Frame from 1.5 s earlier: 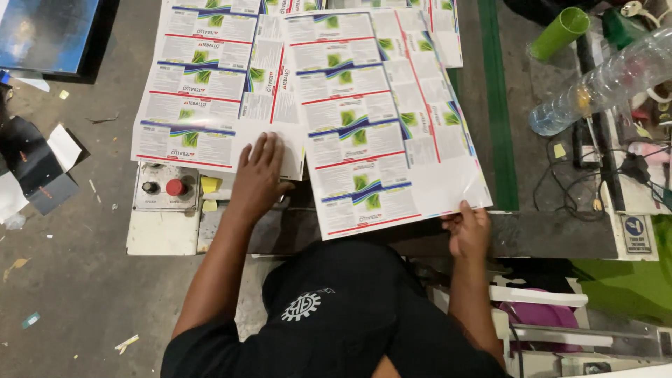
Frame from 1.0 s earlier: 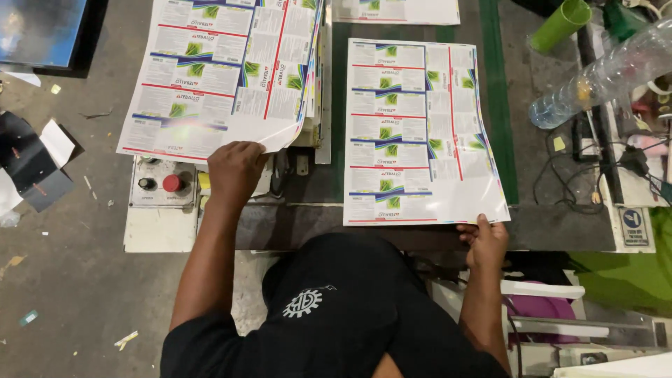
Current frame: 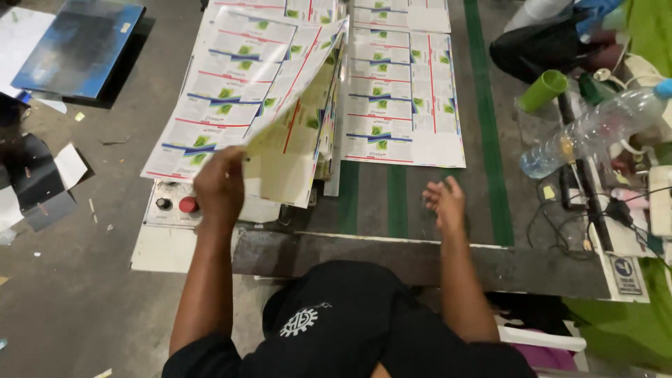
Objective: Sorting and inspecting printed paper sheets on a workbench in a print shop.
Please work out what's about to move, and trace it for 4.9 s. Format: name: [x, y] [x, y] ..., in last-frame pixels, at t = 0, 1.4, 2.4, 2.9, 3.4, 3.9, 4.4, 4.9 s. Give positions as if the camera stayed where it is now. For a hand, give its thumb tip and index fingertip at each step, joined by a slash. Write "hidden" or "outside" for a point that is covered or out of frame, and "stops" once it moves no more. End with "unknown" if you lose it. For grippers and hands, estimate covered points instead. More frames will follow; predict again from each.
printed label sheet: [250, 92] [408, 156] [671, 186] [671, 186] [671, 186] hidden hidden hidden
printed label sheet: [257, 6] [254, 91] [369, 143] [441, 216] [456, 156] [410, 154] [400, 100] [417, 59]
printed label sheet: hidden hidden hidden hidden [266, 126] [251, 101] [258, 101] [303, 139]
left hand: [239, 156]/[239, 150] [274, 176]/[273, 174] [375, 193]/[377, 183] unknown
right hand: [440, 183]/[447, 176] [464, 234]/[463, 228] [400, 222]/[392, 205] [401, 230]/[405, 213] [469, 243]/[467, 231] [465, 238]/[470, 225] [448, 169]/[447, 164] [360, 230]/[352, 222]

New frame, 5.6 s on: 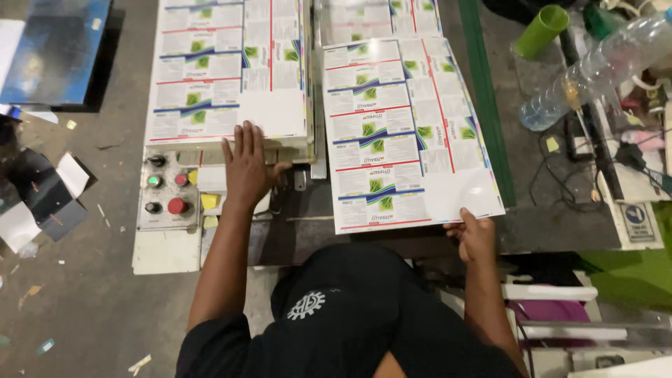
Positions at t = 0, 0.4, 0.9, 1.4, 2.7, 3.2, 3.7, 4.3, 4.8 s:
printed label sheet: [405, 131] [403, 129] [377, 73] [377, 73] [377, 73] hidden hidden hidden hidden
printed label sheet: [229, 55] [237, 66] [217, 66] [246, 119] [383, 121] [387, 70] stops
printed label sheet: hidden hidden hidden [176, 75] [234, 78] [246, 77] [310, 122] [391, 135] [408, 138]
printed label sheet: hidden hidden hidden hidden hidden [214, 57] [214, 57] [214, 57] [243, 65]
left hand: [286, 160]/[255, 126] [254, 137]/[257, 130] [248, 138]/[249, 138] [372, 210]/[366, 199] [266, 137]/[265, 136] [276, 153]/[278, 150] [379, 213]/[372, 199] [289, 149]/[263, 119] [267, 133]/[265, 134]
right hand: [463, 209]/[459, 204] [455, 207]/[452, 202] [443, 170]/[443, 164] [385, 195]/[377, 195] [442, 208]/[437, 206] [434, 188]/[434, 179] [396, 200]/[390, 198] [464, 213]/[462, 209] [468, 225]/[466, 222]

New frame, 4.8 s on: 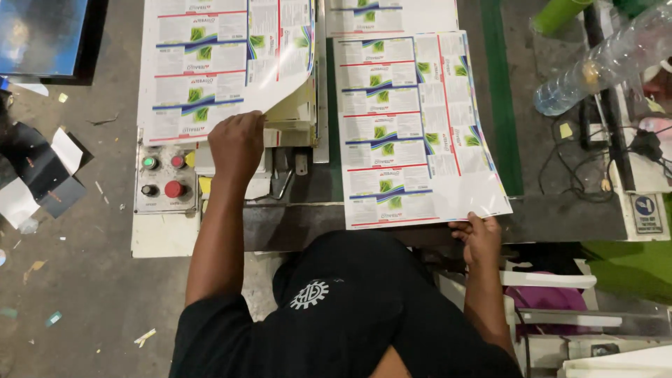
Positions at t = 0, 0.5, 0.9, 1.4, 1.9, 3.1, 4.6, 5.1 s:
printed label sheet: [416, 128] [402, 89] [415, 52] [415, 52] [415, 52] hidden hidden hidden
printed label sheet: [229, 53] [232, 62] [267, 86] [328, 110] [409, 110] [399, 66] [469, 27] [469, 27]
printed label sheet: hidden hidden [172, 67] [172, 67] [172, 67] [220, 71] [489, 152] [455, 127]
printed label sheet: hidden hidden hidden hidden hidden hidden [336, 91] [289, 29]
left hand: [263, 118]/[261, 119] [264, 130]/[264, 128] [331, 169]/[331, 161] [364, 195]/[361, 179] [295, 161]/[285, 127] [275, 145]/[275, 137] unknown
right hand: [472, 213]/[469, 209] [452, 170]/[449, 166] [422, 189]/[420, 177] [423, 189]/[416, 187] [472, 200]/[469, 196] [452, 144]/[447, 140] [495, 222]/[488, 219] [480, 215]/[474, 212]

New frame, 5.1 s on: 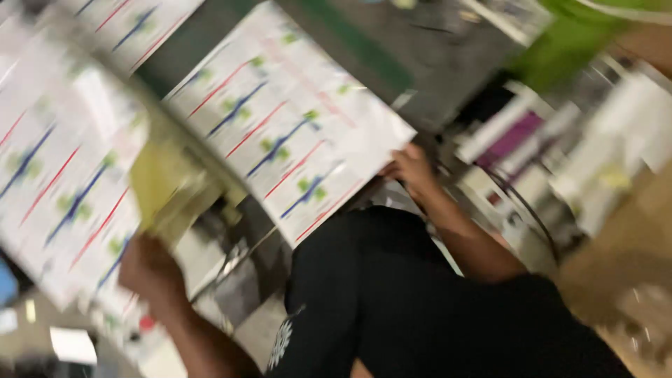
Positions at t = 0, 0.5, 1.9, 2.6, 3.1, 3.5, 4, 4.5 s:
printed label sheet: [289, 121] [224, 98] [68, 44] [68, 44] hidden hidden hidden hidden
printed label sheet: [68, 173] [18, 251] [214, 175] [150, 175] [26, 166] stops
printed label sheet: hidden outside outside outside outside [87, 259] [203, 176] [252, 137]
left hand: [152, 240]/[157, 245] [153, 263]/[150, 259] [168, 231]/[110, 225] [125, 241]/[124, 237] [138, 241]/[144, 240] [269, 225]/[259, 216] [159, 230]/[129, 225] [140, 242]/[130, 233]
right hand: [391, 151]/[386, 152] [324, 109]/[319, 108] [355, 154]/[352, 150] [318, 139]/[314, 132] [290, 131]/[285, 125] [285, 190]/[281, 191] [339, 153]/[335, 149] [370, 147]/[366, 140]

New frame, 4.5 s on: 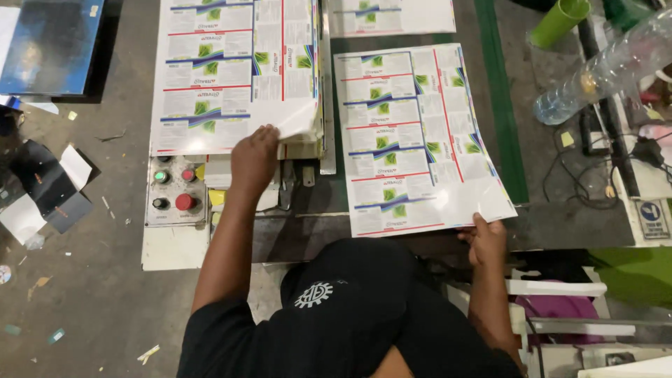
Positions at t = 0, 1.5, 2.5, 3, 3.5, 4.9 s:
printed label sheet: [418, 136] [430, 40] [430, 40] hidden hidden hidden
printed label sheet: [239, 63] [367, 120] [409, 109] [413, 67] stops
printed label sheet: hidden [223, 57] [254, 77] [279, 99] [321, 118] [410, 130]
printed label sheet: hidden hidden [180, 76] [180, 76] [180, 76] [233, 71]
left hand: [275, 141]/[275, 130] [325, 152]/[323, 144] [285, 150]/[283, 148] [335, 179]/[332, 174] [372, 200]/[366, 191] [275, 136]/[277, 132]
right hand: [476, 215]/[476, 207] [448, 190]/[446, 182] [457, 184]/[457, 177] [430, 195]/[428, 184] [409, 194]/[404, 195] [463, 203]/[461, 198]

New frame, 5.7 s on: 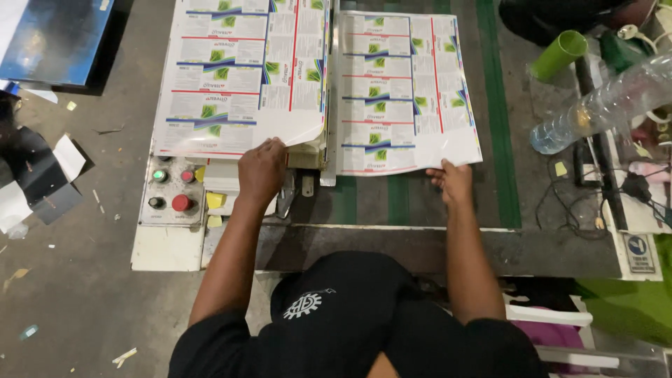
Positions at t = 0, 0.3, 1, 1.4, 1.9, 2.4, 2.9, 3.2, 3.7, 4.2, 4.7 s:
printed label sheet: [405, 92] [401, 49] outside outside outside hidden hidden hidden hidden hidden hidden
printed label sheet: [247, 68] [252, 39] outside [408, 79] [421, 74] outside outside outside outside outside hidden
printed label sheet: hidden hidden [208, 33] [208, 33] [250, 59] [259, 57] [329, 107] [388, 121] [421, 137] [411, 120] [410, 92]
printed label sheet: hidden hidden hidden hidden hidden hidden [272, 11] [272, 11] [297, 31] [298, 30] [296, 14]
left hand: [279, 151]/[280, 146] [284, 150]/[282, 146] [373, 175]/[366, 150] [332, 164]/[327, 151] [292, 159]/[292, 141] [295, 142]/[295, 139] [393, 203]/[392, 191] [333, 160]/[328, 144] [297, 151]/[295, 134] [292, 144]/[293, 140] [294, 144]/[295, 139]
right hand: [443, 159]/[440, 157] [438, 111]/[436, 110] [381, 175]/[371, 162] [447, 188]/[441, 188] [452, 181]/[447, 179] [443, 174]/[444, 165] [404, 188]/[396, 192] [456, 198]/[452, 197] [474, 218]/[470, 215] [452, 201]/[448, 198] [450, 170]/[446, 167]

